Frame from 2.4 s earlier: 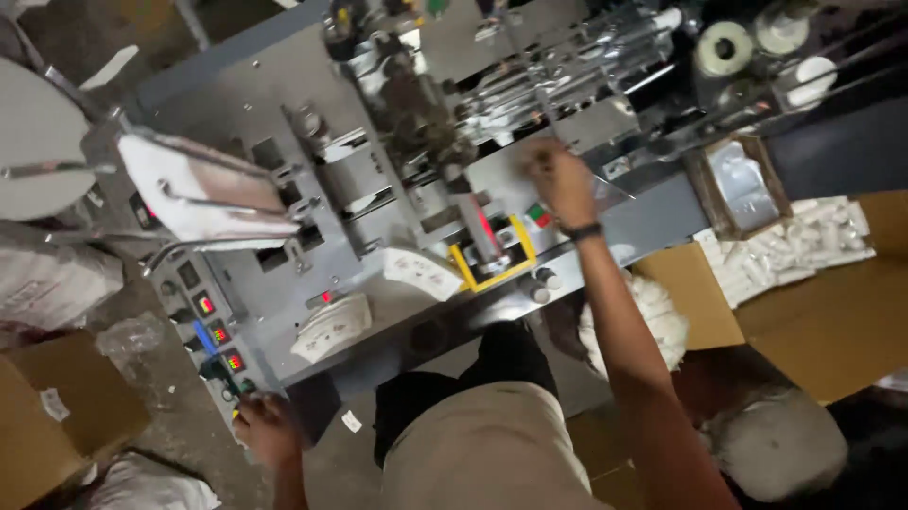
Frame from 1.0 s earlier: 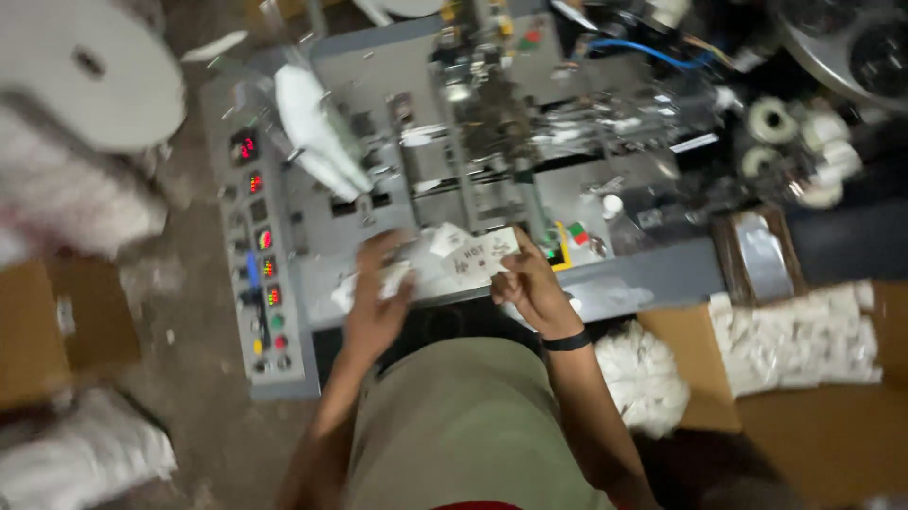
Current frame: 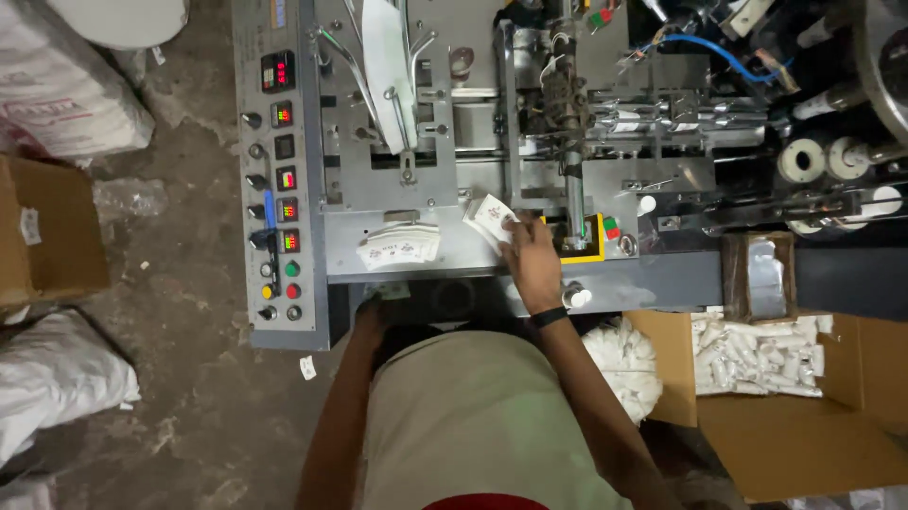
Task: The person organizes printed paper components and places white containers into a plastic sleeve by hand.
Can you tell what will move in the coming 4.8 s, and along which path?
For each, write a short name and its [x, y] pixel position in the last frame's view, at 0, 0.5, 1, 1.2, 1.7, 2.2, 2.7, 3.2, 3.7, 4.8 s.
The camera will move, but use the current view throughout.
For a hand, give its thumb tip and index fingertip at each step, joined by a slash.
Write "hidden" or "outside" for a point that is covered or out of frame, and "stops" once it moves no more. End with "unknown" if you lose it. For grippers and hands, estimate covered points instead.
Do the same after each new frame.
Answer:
stack of printed paper cup blanks: [399, 245] [399, 245] [399, 245] [399, 245] [383, 248] [395, 240] [398, 249] [378, 242] [396, 254] [371, 248]
small bunch of printed cup blanks: [492, 217] [421, 231] [400, 240] hidden hidden hidden hidden hidden hidden hidden
left hand: [394, 303]/[390, 306] [394, 233]/[407, 234] [380, 191]/[401, 231] [416, 212]/[418, 249] [372, 275]/[370, 252] [386, 259]/[374, 214] [377, 255]/[379, 235] [378, 255]/[367, 222] [374, 264]/[376, 237] [371, 260]/[363, 230]
right hand: [502, 248]/[508, 224] [433, 267]/[434, 225] [382, 277]/[401, 227] [395, 300]/[400, 287] [406, 265]/[401, 226] [402, 259]/[406, 221] [409, 264]/[394, 237] [353, 272]/[354, 210] [388, 269]/[383, 238] [364, 265]/[368, 214]

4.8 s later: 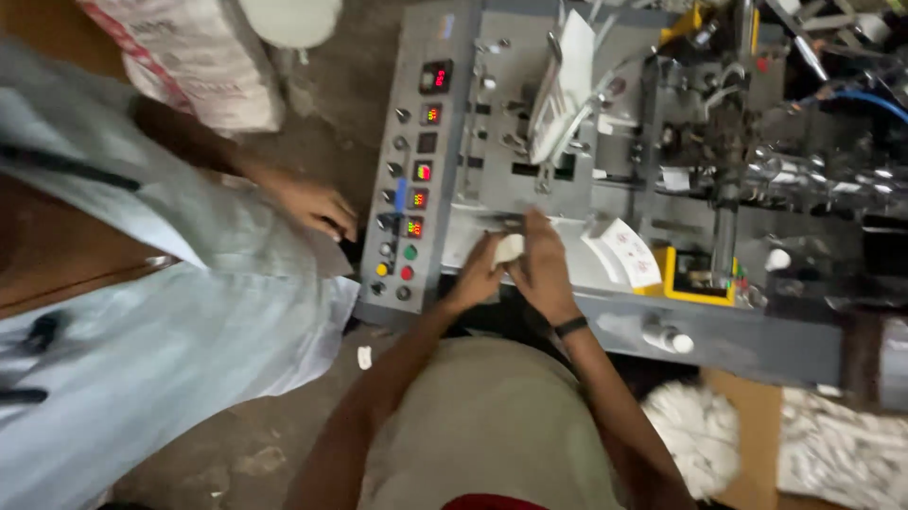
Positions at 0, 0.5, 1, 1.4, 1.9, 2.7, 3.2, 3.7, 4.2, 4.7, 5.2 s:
stack of printed paper cup blanks: [508, 249] [512, 255] [587, 3] hidden hidden hidden hidden hidden hidden hidden hidden
bunch of printed paper cup blanks: hidden hidden hidden hidden [621, 242] [515, 219] [486, 245] [512, 257] [524, 258] stops
short stack of white paper cups: hidden hidden hidden hidden hidden hidden hidden hidden outside outside [857, 273]
left hand: [502, 261]/[504, 231] [498, 258]/[504, 227] [517, 201]/[512, 189] [570, 138]/[557, 120] [567, 121]/[543, 117] [524, 166]/[550, 207] [496, 194]/[504, 235] [523, 259]/[524, 245] [580, 260]/[574, 251] outside [821, 314]/[787, 289]
right hand: [512, 262]/[531, 215] [528, 269]/[523, 240] [607, 54]/[595, 16] [614, 234]/[635, 207] [628, 269]/[641, 250] [540, 267]/[567, 226] [504, 279]/[520, 250] [813, 286]/[840, 278] outside outside [820, 278]/[853, 264]

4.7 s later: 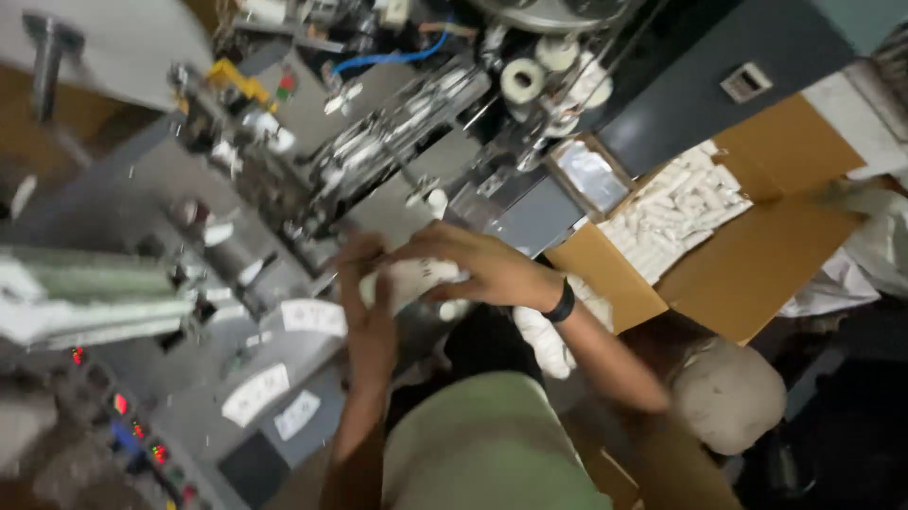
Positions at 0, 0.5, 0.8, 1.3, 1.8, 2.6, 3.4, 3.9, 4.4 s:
short stack of white paper cups: [414, 280] [453, 192] [441, 193] [452, 190] [452, 190] hidden [437, 195] stops
crumpled white paper cup: hidden [592, 87] [592, 87] [587, 86] [600, 70] [608, 81] hidden hidden hidden
misshapen white paper cup: hidden hidden hidden hidden [623, 17] [539, 126] [450, 320] [457, 348] [483, 328]
left hand: [377, 276]/[370, 247] [432, 264]/[411, 256] [449, 263]/[435, 261] [543, 128]/[540, 94] [639, 28]/[629, 16] [520, 84]/[531, 95] [426, 283]/[434, 309] [446, 300]/[443, 319] [485, 288]/[480, 299]
right hand: [434, 300]/[407, 246] [446, 210]/[453, 183] [444, 212]/[450, 181] [580, 95]/[609, 53] [607, 67]/outside [627, 68]/[649, 23] [427, 199]/[427, 177] [571, 109]/[607, 90] [580, 97]/[597, 66]

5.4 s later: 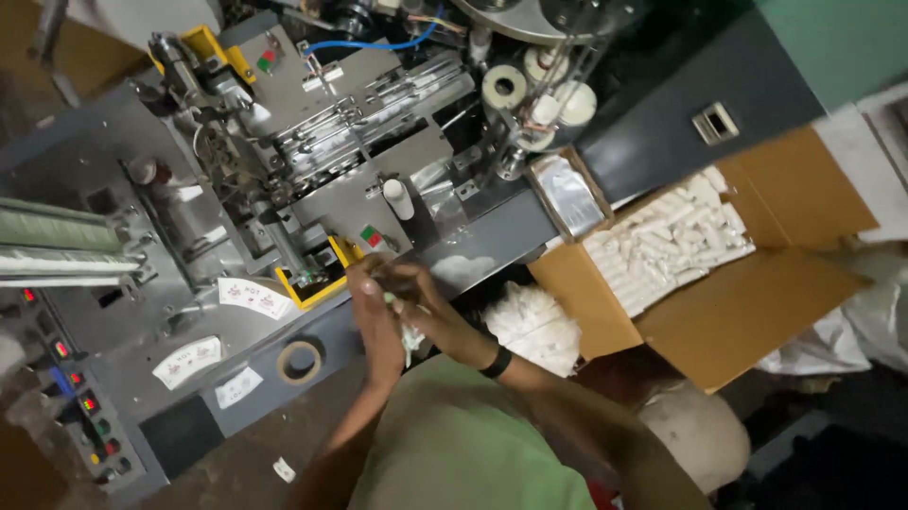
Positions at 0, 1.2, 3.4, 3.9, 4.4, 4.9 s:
misshapen white paper cup: [407, 329] [607, 484] hidden hidden hidden hidden
left hand: [363, 283]/[383, 268] outside/[634, 474] [753, 481]/[752, 463] unknown
right hand: [398, 306]/[395, 281] [627, 473]/[603, 449] outside outside unknown

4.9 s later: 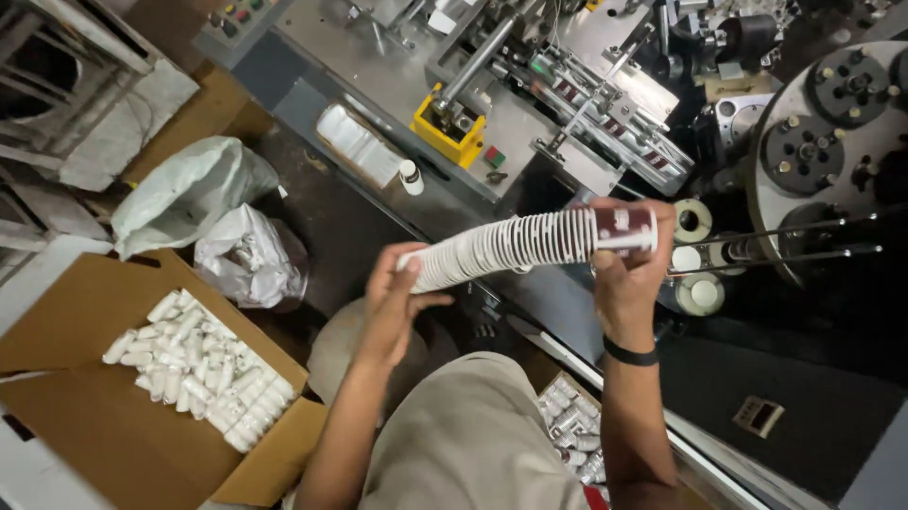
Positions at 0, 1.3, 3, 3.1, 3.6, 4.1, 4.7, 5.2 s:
long stack of maroon printed cups: [525, 241] [463, 214] hidden hidden hidden hidden hidden hidden
left hand: [403, 256]/[411, 243] [365, 385]/[378, 386] outside outside outside outside outside outside
right hand: [564, 249]/[598, 219] [443, 224]/[454, 220] outside outside outside outside outside outside

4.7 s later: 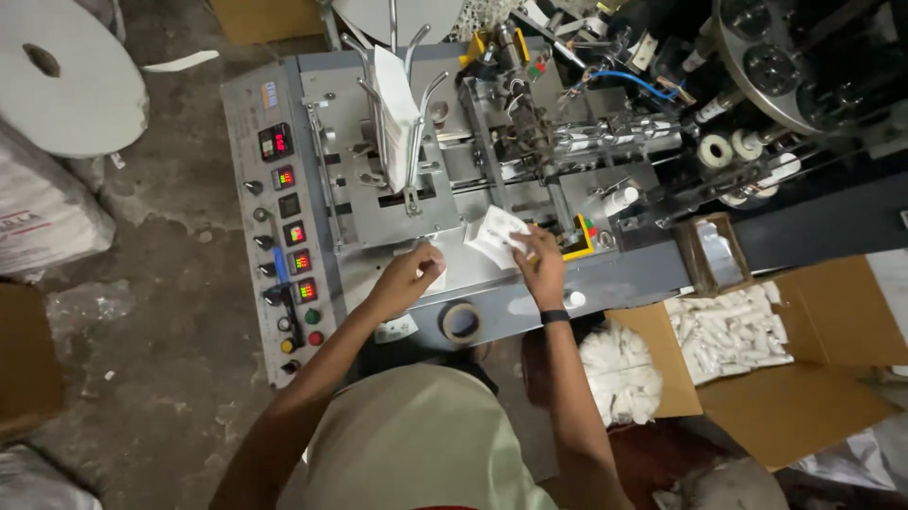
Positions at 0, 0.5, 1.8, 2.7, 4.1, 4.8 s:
small bunch of printed cup blanks: [504, 231] [430, 243] [441, 280] hidden [387, 293] [387, 293]
small bunch of printed cup blanks: hidden hidden [513, 226] [418, 279] [441, 248] [418, 279]
left hand: [442, 267]/[438, 260] [379, 192]/[419, 216] [442, 280]/[436, 252] [402, 233]/[419, 276] [414, 216]/[432, 217] [404, 234]/[420, 263]
right hand: [514, 253]/[516, 234] [427, 283]/[440, 236] [513, 250]/[519, 231] [413, 315]/[419, 295] [444, 291]/[444, 249] [408, 319]/[415, 301]

